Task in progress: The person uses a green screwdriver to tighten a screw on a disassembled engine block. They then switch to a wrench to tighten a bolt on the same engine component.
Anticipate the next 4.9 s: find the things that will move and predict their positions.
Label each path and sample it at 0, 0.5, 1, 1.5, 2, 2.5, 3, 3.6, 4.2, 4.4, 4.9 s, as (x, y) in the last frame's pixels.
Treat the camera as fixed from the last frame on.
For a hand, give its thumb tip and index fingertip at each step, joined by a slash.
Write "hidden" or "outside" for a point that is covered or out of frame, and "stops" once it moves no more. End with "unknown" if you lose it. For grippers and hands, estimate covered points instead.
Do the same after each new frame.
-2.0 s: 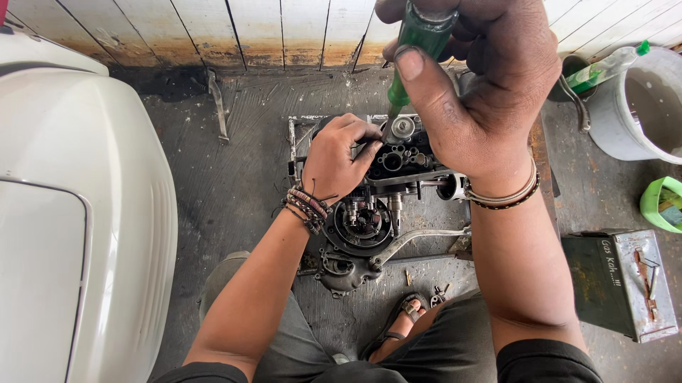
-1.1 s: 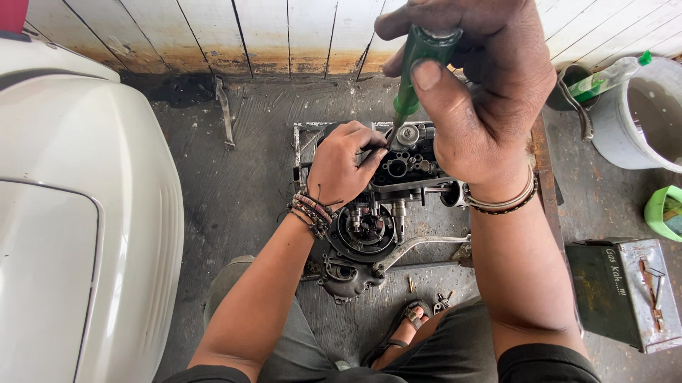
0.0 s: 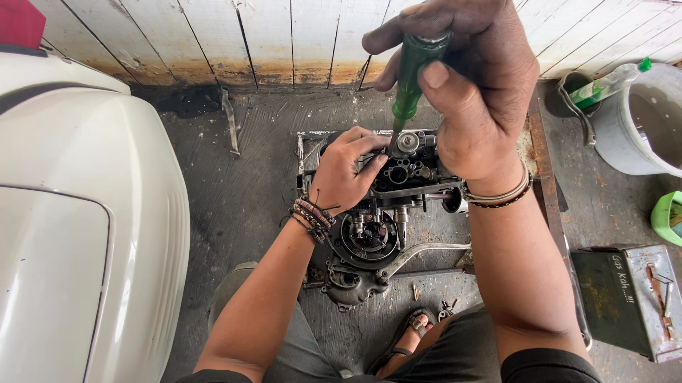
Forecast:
green-handled screwdriver: (408, 94) (400, 93) (400, 95) (400, 93) (394, 94) (398, 99) (404, 99) (410, 103) (419, 105) stops
left hand: (384, 155)/(391, 141) (383, 153)/(388, 148) (383, 153)/(387, 148) stops
right hand: (430, 65)/(422, 31) (428, 63)/(401, 26) (389, 65)/(409, 24) (404, 65)/(409, 20) (409, 60)/(402, 29) (419, 56)/(402, 44) (418, 46)/(408, 35) (441, 54)/(440, 30) (462, 59)/(432, 45) (473, 48)/(442, 40) (478, 45)/(428, 45)

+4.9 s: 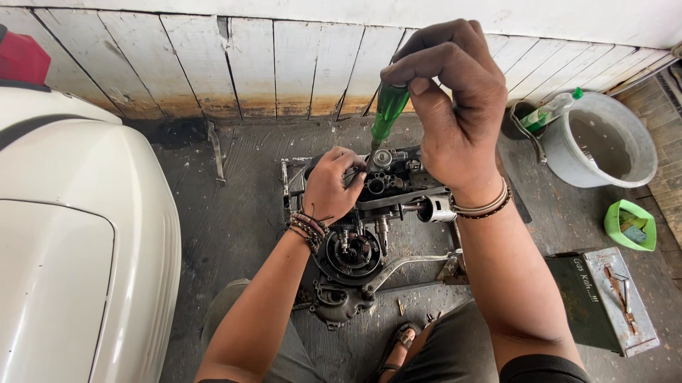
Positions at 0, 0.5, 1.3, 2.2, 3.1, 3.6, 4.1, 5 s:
green-handled screwdriver: (385, 119) (377, 123) (373, 121) (376, 122) (374, 122) (375, 122) (367, 116) (361, 119)
right hand: (417, 75)/(388, 76) (410, 76)/(384, 79) (380, 85)/(378, 72) (398, 86)/(383, 70) (376, 93)/(382, 74) (389, 90)/(385, 71) (354, 100)/(370, 57) (360, 110)/(360, 59)

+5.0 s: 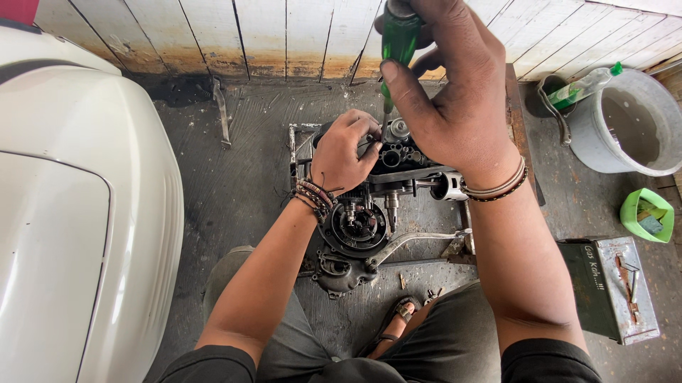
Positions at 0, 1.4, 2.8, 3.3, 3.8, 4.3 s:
right hand: (390, 63)/outside (397, 55)/(378, 22) (381, 48)/(418, 27) (403, 52)/(426, 30) (429, 41)/(421, 25) (378, 52)/(431, 30)

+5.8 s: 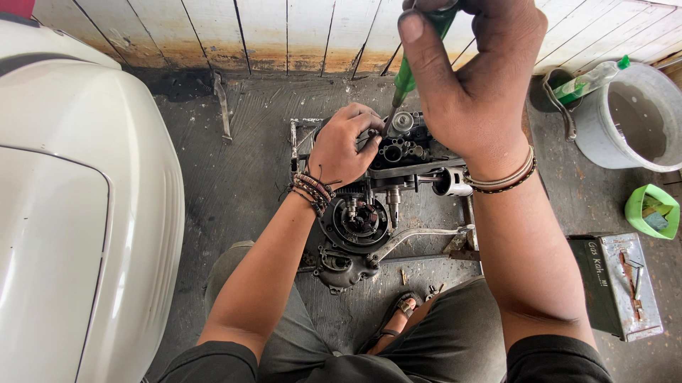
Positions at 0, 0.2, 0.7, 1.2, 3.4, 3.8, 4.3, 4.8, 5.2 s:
green-handled screwdriver: (407, 70) (413, 63) (414, 62) (414, 63) (398, 68) (396, 68) (396, 60) (390, 58) (455, 67)
right hand: (415, 11)/(424, 11) (425, 2)/outside (442, 3)/outside (459, 1)/outside (392, 12)/(423, 18) (406, 27)/(419, 16) (374, 52)/(424, 3) (385, 53)/(411, 5) (490, 23)/outside

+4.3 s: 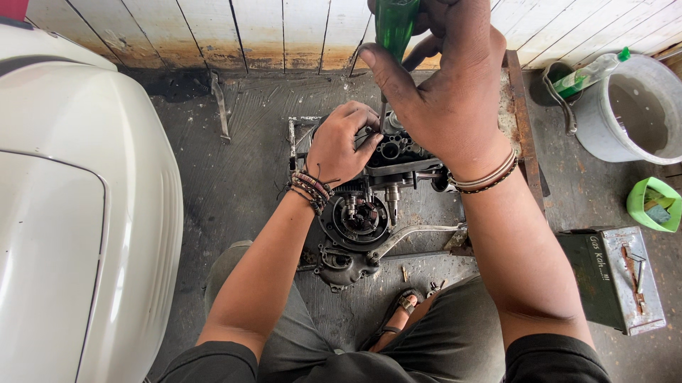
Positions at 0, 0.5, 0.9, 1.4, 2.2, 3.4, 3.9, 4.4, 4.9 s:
green-handled screwdriver: (389, 55) (382, 54) (450, 62) (442, 88) (408, 101) (394, 103) (398, 103) stops
left hand: (378, 136)/(375, 130) (379, 136)/(375, 131) (380, 135)/(378, 130) (355, 109)/(358, 102) (335, 110)/(337, 109) (377, 134)/(384, 129) stops
right hand: (367, 48)/outside (377, 49)/outside (484, 16)/outside (497, 76)/(535, 68) (444, 105)/(456, 88) (410, 106)/(402, 90) (411, 106)/(403, 91) (417, 104)/(409, 91) (417, 105)/(410, 91)

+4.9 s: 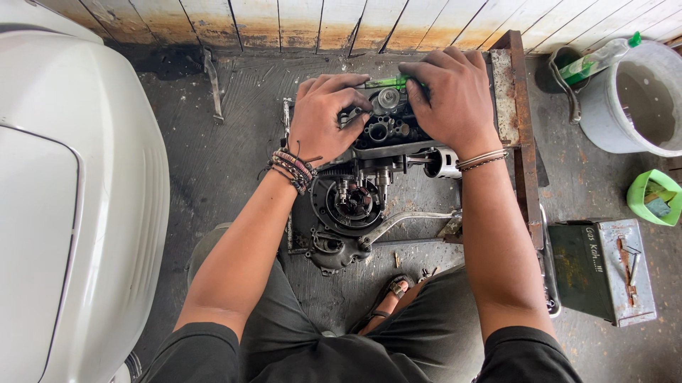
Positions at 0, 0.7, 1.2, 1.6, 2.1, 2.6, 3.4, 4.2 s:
right hand: (408, 84)/(402, 69) (408, 84)/(402, 71) (407, 84)/(403, 69) (406, 88)/(403, 71) (405, 99)/(402, 71) (405, 99)/(402, 71) (401, 96)/(402, 72) (401, 95)/(402, 70)

